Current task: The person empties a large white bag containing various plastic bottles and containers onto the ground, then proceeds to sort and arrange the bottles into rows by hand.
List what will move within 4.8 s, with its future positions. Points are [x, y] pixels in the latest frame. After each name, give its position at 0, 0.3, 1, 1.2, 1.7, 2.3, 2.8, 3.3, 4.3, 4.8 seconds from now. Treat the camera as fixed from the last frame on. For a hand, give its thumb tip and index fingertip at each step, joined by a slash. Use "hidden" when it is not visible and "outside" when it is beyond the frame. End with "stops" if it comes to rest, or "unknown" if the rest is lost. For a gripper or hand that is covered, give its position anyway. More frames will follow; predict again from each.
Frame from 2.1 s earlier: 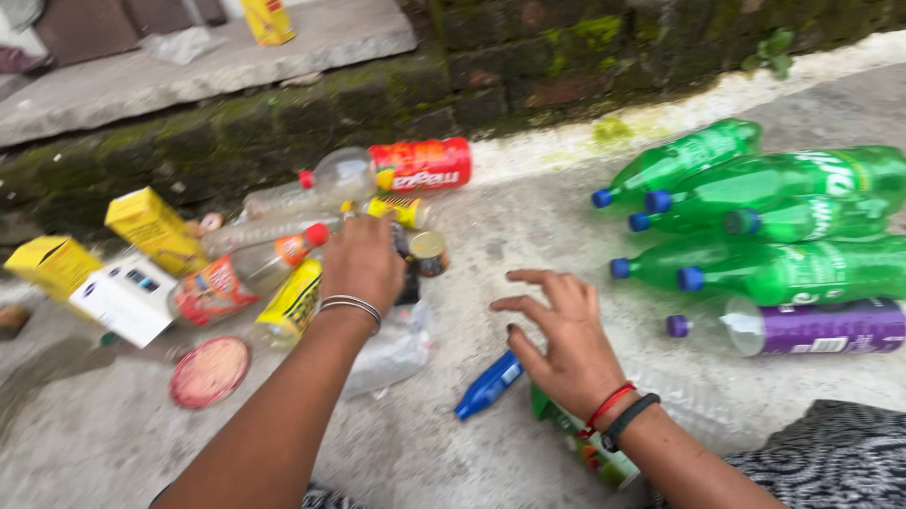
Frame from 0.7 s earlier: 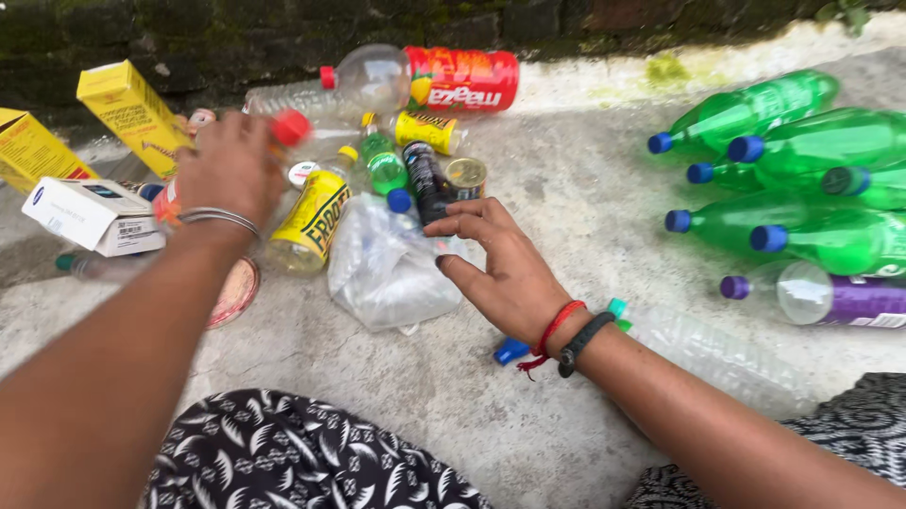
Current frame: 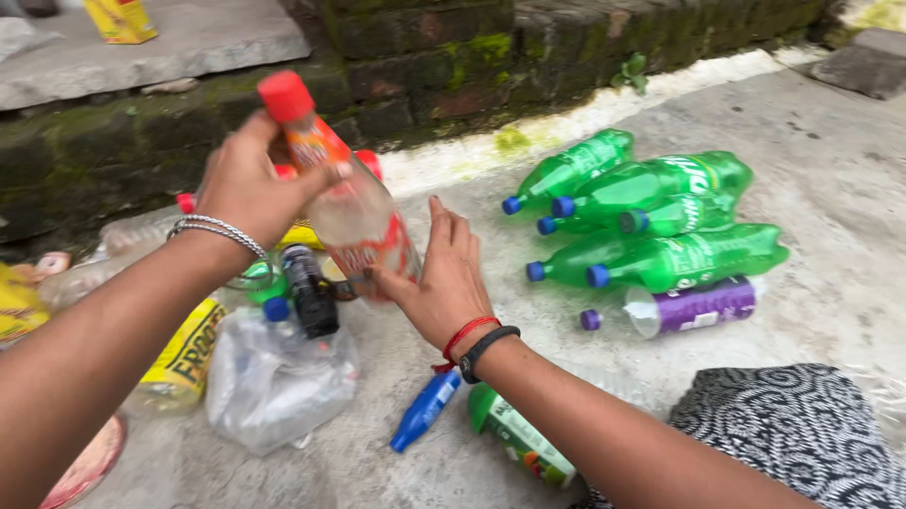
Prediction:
Top Taste sauce bottle with red cap: [347, 205] [438, 231] [499, 180] [490, 167] [491, 142] [522, 126] [520, 126] [515, 140] stops
small green Sprite bottle with dark green cap: [679, 215] [679, 215] [679, 215] [679, 215] [679, 215] [679, 215] [679, 215] [679, 215] [679, 215] [761, 329]
left hand: [342, 169]/[313, 126] [437, 179]/[425, 168] [510, 215]/[471, 179] [511, 193]/[462, 163] [507, 162]/[472, 126] [538, 133]/[506, 101] [529, 145]/[497, 119] [531, 205]/[522, 182] [673, 312]/[663, 278] [700, 309]/[690, 307]
right hand: [373, 274]/[437, 199] [405, 274]/[462, 201] [517, 228]/[531, 169] [530, 222]/[537, 177] [540, 207]/[541, 183] [547, 193]/[546, 174] [554, 187]/[550, 176] [578, 188]/[572, 179] [829, 325]/[865, 343] [824, 302]/[834, 322]

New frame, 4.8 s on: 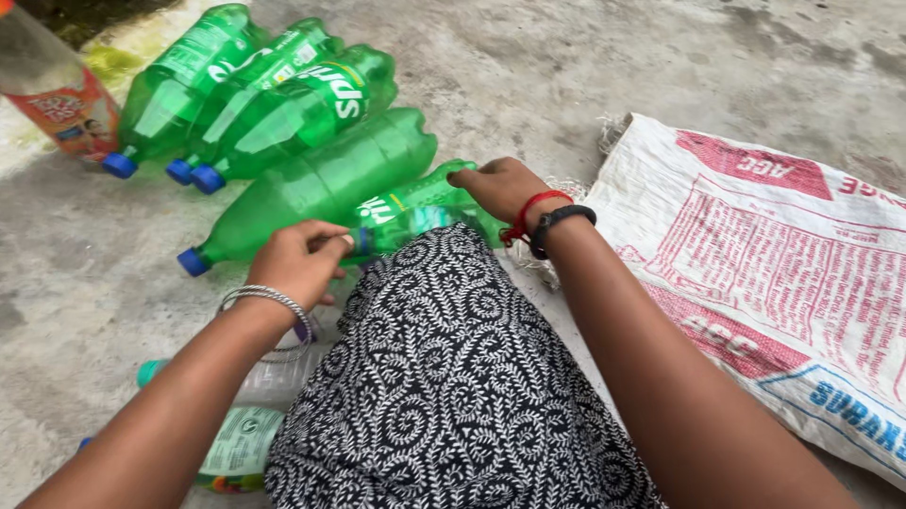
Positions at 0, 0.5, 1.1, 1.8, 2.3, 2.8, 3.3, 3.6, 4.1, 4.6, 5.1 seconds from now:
small green Sprite bottle with dark green cap: [425, 226] [357, 162] [308, 156] [298, 156] stops
Bailley bottle with purple label: [340, 216] [340, 216] [340, 216] [340, 216] [506, 267] [498, 259] [402, 232] [385, 194] [375, 194] [401, 246] [401, 246]
left hand: [350, 241]/[351, 238] [298, 192]/[287, 184] [265, 201]/[220, 185] [305, 294]/[284, 311] [331, 347]/[331, 320] [316, 352]/[334, 307] [326, 318]/[311, 266] [324, 264]/[289, 217] [313, 256]/[268, 203] [196, 326]/[139, 283] [252, 344]/[206, 293]
right hand: [454, 179]/[479, 188] [411, 97]/[407, 88] [360, 119]/[361, 100] [426, 178]/[458, 174] [457, 209]/[487, 207] [468, 179]/[488, 187] [464, 98]/[477, 120] [439, 78]/[444, 80] [436, 106]/[443, 94] [233, 157]/[230, 149] [274, 198]/[279, 193]

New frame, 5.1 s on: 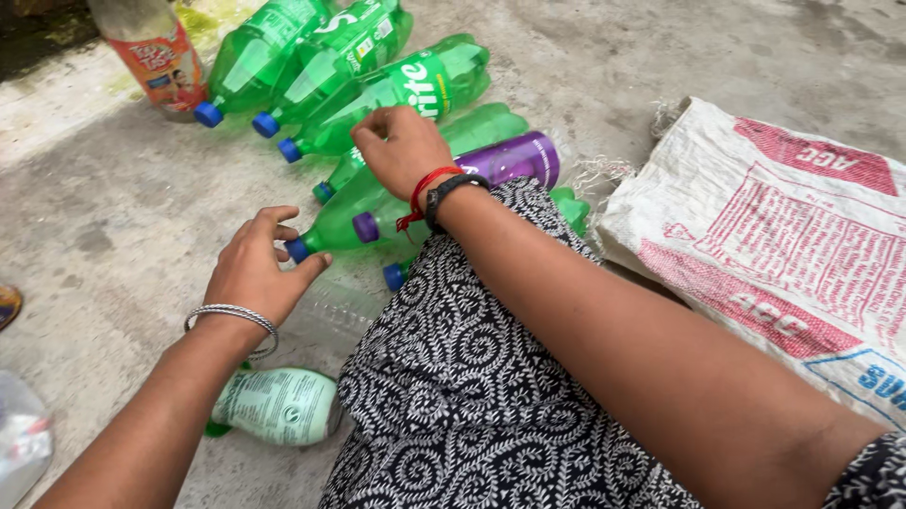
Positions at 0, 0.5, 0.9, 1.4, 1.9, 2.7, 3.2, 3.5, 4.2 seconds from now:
Bailley bottle with purple label: [481, 173] [481, 173] [537, 151] [428, 80] [425, 112] [413, 117] stops
clear ribbed bottle with teal cap: [333, 314] [333, 314] [333, 314] [333, 314] [333, 314] [333, 314] [271, 331] [278, 339] [271, 219]
left hand: [326, 264]/[289, 215] [348, 250]/[326, 180] [422, 225]/[413, 172] [367, 167]/[338, 132] [358, 192]/[327, 137] [297, 222]/[258, 161] [236, 313]/[182, 313] [237, 344]/[197, 383] [168, 263]/[184, 227]
right hand: [359, 132]/[360, 130] [418, 87]/[401, 84] [454, 70]/[429, 62] [444, 91]/[466, 68] [427, 138]/[409, 124] [345, 170]/[333, 183] [254, 355]/[250, 308] [280, 346]/[257, 303] [270, 260]/[202, 194]

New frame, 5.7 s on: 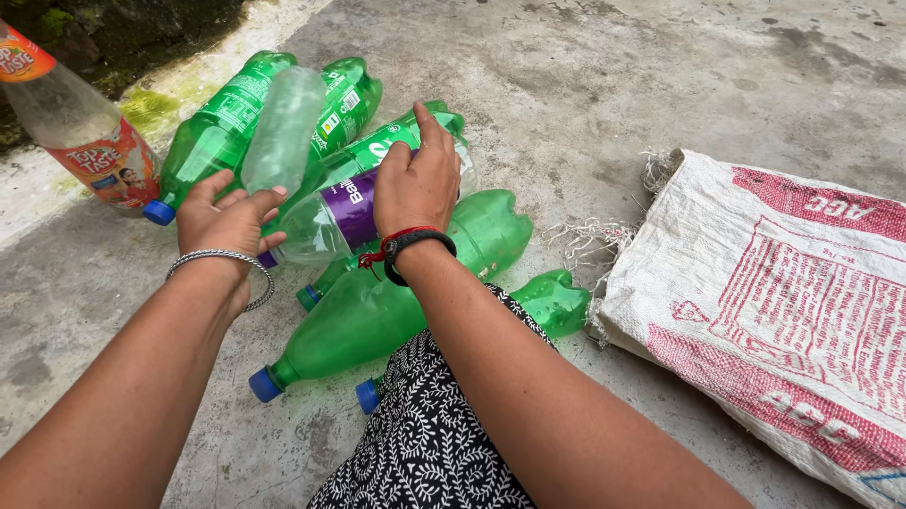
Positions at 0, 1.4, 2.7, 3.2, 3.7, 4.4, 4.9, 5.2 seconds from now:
clear ribbed bottle with teal cap: [280, 139] [239, 164] stops
pale green container with wide green lid: outside outside [101, 453] [66, 353] [166, 276] [173, 273] [146, 273] [146, 273]
left hand: [282, 194]/[228, 173] [205, 479]/[161, 413] [96, 408]/[122, 400] [96, 345]/[26, 305] [187, 274]/[128, 252] [186, 290]/[99, 236] outside outside
right hand: [406, 145]/[420, 106] [291, 215]/[265, 197] [126, 484]/[165, 389] [129, 413]/[137, 338] [149, 378]/[143, 338] [137, 389]/[129, 368] outside outside

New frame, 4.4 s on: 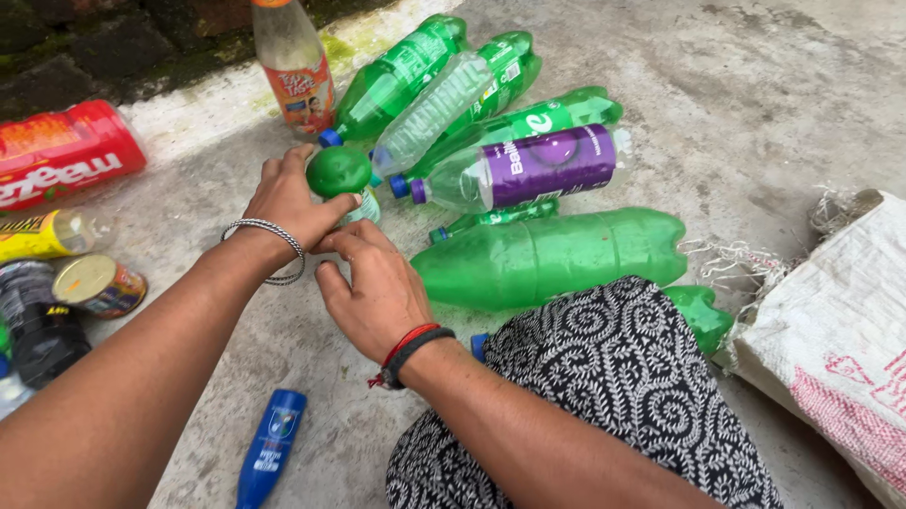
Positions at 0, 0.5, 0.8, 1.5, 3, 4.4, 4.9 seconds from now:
large Frooti bottle with yellow label: hidden hidden outside outside outside [403, 164] [518, 164]
left hand: [354, 204]/[300, 141] [190, 363]/[150, 326] [87, 453]/[59, 422] outside outside [314, 141]/[332, 176] [472, 136]/[426, 152]
right hand: [326, 268]/[319, 250] [260, 352]/[243, 344] [271, 363]/[254, 360] [96, 494]/[60, 491] outside [516, 139]/[520, 129] [641, 160]/[642, 159]

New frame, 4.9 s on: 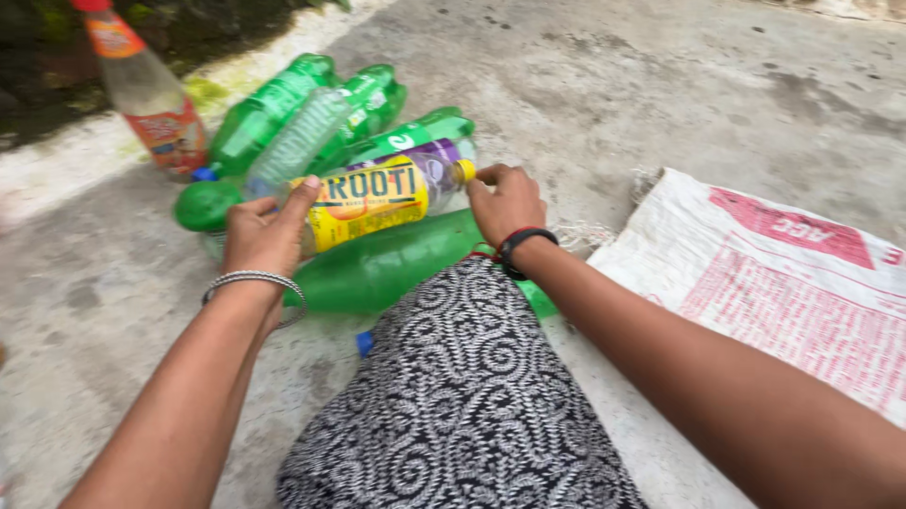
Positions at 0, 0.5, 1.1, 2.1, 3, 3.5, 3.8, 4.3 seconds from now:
large Frooti bottle with yellow label: [371, 198] [395, 189] [388, 200] [381, 210] [381, 210] [381, 210] hidden hidden
left hand: [313, 181]/[282, 198] [326, 179]/[338, 193] [327, 193]/[289, 200] [83, 318]/[71, 297] outside outside outside outside
right hand: [473, 183]/[479, 181] [481, 191]/[493, 178] [481, 189]/[494, 173] [319, 223]/[309, 196] outside outside outside outside

